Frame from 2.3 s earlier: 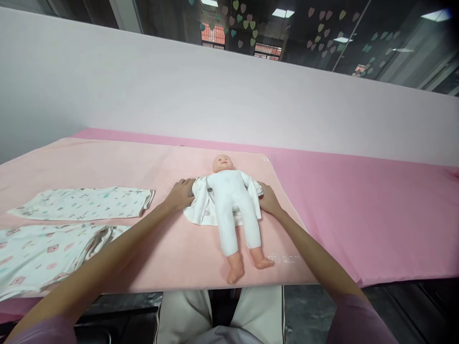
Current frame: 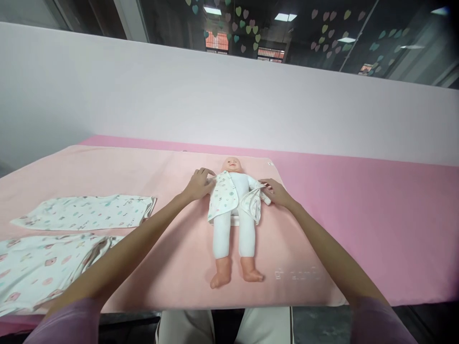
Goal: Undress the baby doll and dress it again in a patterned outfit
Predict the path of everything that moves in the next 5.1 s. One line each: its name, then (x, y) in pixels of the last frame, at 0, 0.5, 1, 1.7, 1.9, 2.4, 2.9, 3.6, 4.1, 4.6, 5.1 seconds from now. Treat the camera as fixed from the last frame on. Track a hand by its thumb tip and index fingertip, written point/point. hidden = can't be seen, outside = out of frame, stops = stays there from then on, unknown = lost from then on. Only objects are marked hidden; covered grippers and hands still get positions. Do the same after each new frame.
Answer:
white patterned baby shirt: (234, 196) (234, 195) (234, 195) (231, 196) (232, 197) (232, 200) (232, 199) (232, 207) (233, 202) stops
left hand: (216, 181)/(214, 178) (223, 174)/(222, 178) (219, 174)/(215, 179) (212, 216)/(214, 210) (208, 221)/(205, 217) (195, 210)/(196, 205) unknown
right hand: (265, 189)/(260, 183) (241, 170)/(235, 170) (253, 206)/(257, 205) (241, 223)/(241, 214) (258, 223)/(257, 215) (267, 212)/(264, 207) (247, 178)/(246, 181) (243, 173)/(243, 179) (248, 170)/(249, 173) (275, 193)/(268, 190) (280, 188)/(272, 186)

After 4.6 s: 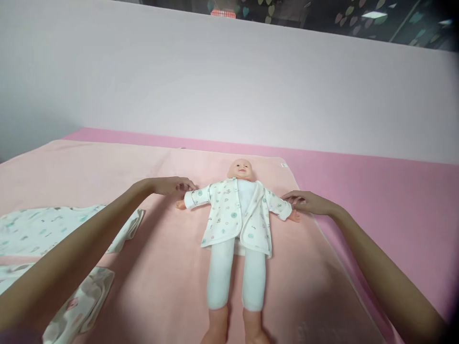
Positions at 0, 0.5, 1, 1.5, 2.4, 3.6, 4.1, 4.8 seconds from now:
left hand: (188, 196)/(195, 193) (181, 195)/(185, 193) (191, 213)/(183, 217) (184, 204)/(182, 203) (224, 256)/(222, 255) (240, 188)/(231, 193) (244, 192)/(233, 189) (236, 194)/(229, 197)
right hand: (293, 208)/(282, 202) (299, 200)/(288, 196) (285, 217)/(290, 220) (291, 214)/(296, 215) (251, 262)/(257, 264) (248, 188)/(252, 188) (248, 195)/(252, 195) (243, 202)/(250, 207)

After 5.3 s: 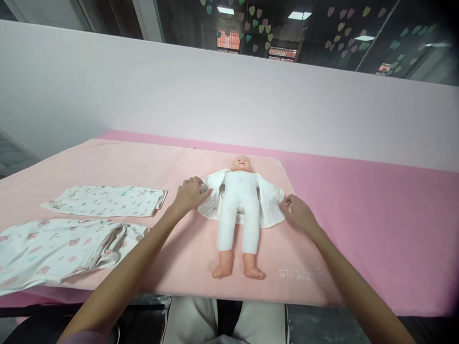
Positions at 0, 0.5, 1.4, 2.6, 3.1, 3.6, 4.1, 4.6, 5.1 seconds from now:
white patterned baby shirt: (240, 198) (242, 210) (240, 211) (223, 195) (217, 204) stops
white baby pants with teal print: (109, 201) (109, 201) (109, 201) (109, 201) (109, 202) (109, 204) (236, 229) (285, 226) (261, 182)
left hand: (209, 189)/(201, 185) (209, 204)/(203, 198) (197, 190)/(195, 186) (220, 171)/(217, 170) unknown
right hand: (280, 204)/(285, 204) (277, 213)/(278, 211) (279, 203)/(278, 199) (263, 173)/(262, 171) unknown

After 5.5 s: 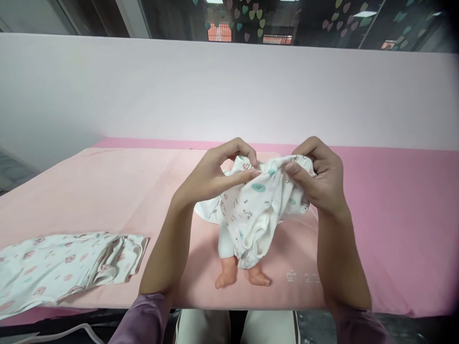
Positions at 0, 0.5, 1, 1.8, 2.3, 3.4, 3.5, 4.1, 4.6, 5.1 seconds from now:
white baby pants with teal print: (258, 203) (263, 203) (258, 203) (257, 211) (267, 200) (239, 256) (237, 265) (236, 262) (248, 249) (249, 244)
left hand: (264, 173)/(257, 166) (257, 176)/(245, 175) (258, 178)/(244, 176) (252, 169)/(250, 171) (258, 193)/(261, 181) (229, 263)/(233, 251) (226, 273)/(229, 258) (220, 267)/(220, 260) (233, 253)/(233, 235) (257, 228)/(252, 224)
right hand: (285, 168)/(293, 167) (292, 172)/(281, 171) (274, 171)/(263, 176) (258, 225)/(242, 205) (276, 183)/(260, 170) (242, 255)/(241, 248) (240, 262)/(239, 255) (237, 265)/(230, 255) (254, 233)/(253, 228) (261, 219)/(260, 220)

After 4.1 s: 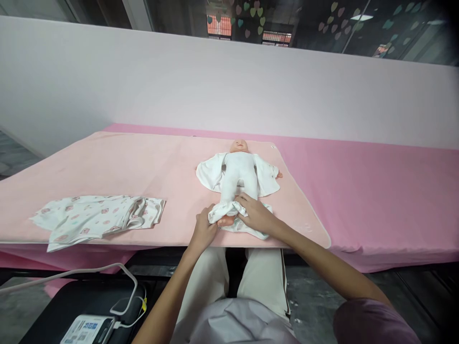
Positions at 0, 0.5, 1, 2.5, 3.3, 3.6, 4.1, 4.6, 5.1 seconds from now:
white baby pants with teal print: (235, 216) (245, 204) (246, 200) (243, 205) (247, 204) (245, 202) (246, 208) (256, 223) (249, 220)
left hand: (224, 214)/(223, 212) (234, 201)/(234, 193) (252, 186)/(248, 187) (247, 192)/(246, 196) (244, 198)/(248, 197) (240, 203)/(240, 204) (251, 201)/(254, 195) (251, 219)/(259, 209) (247, 214)/(258, 204)
right hand: (237, 213)/(231, 207) (250, 189)/(249, 189) (255, 182)/(255, 185) (256, 188)/(245, 187) (260, 213)/(248, 208) (256, 193)/(248, 198) (254, 206)/(256, 205) (268, 227)/(270, 222) (261, 224)/(259, 217)

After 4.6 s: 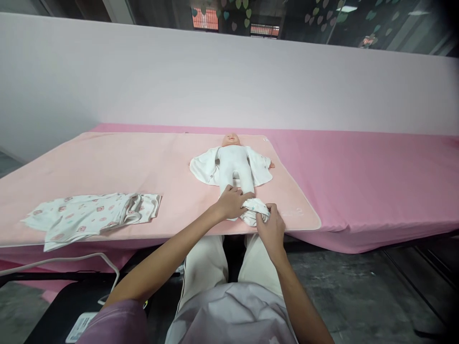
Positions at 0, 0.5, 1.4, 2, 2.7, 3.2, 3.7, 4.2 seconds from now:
white baby pants with teal print: (250, 211) (243, 208) (238, 197) (236, 192) (236, 190) (233, 183) stops
left hand: (246, 207)/(252, 198) (241, 202)/(251, 192) (232, 197)/(231, 190) (230, 174)/(228, 179) (222, 166)/(228, 175) (223, 157)/(219, 165) (216, 153)/(218, 162) (223, 148)/(221, 156)
right hand: (261, 213)/(264, 208) (255, 211)/(253, 205) (247, 186)/(251, 186) (239, 171)/(241, 178) (254, 159)/(254, 176) (243, 157)/(248, 167) (247, 156)/(250, 163) unknown

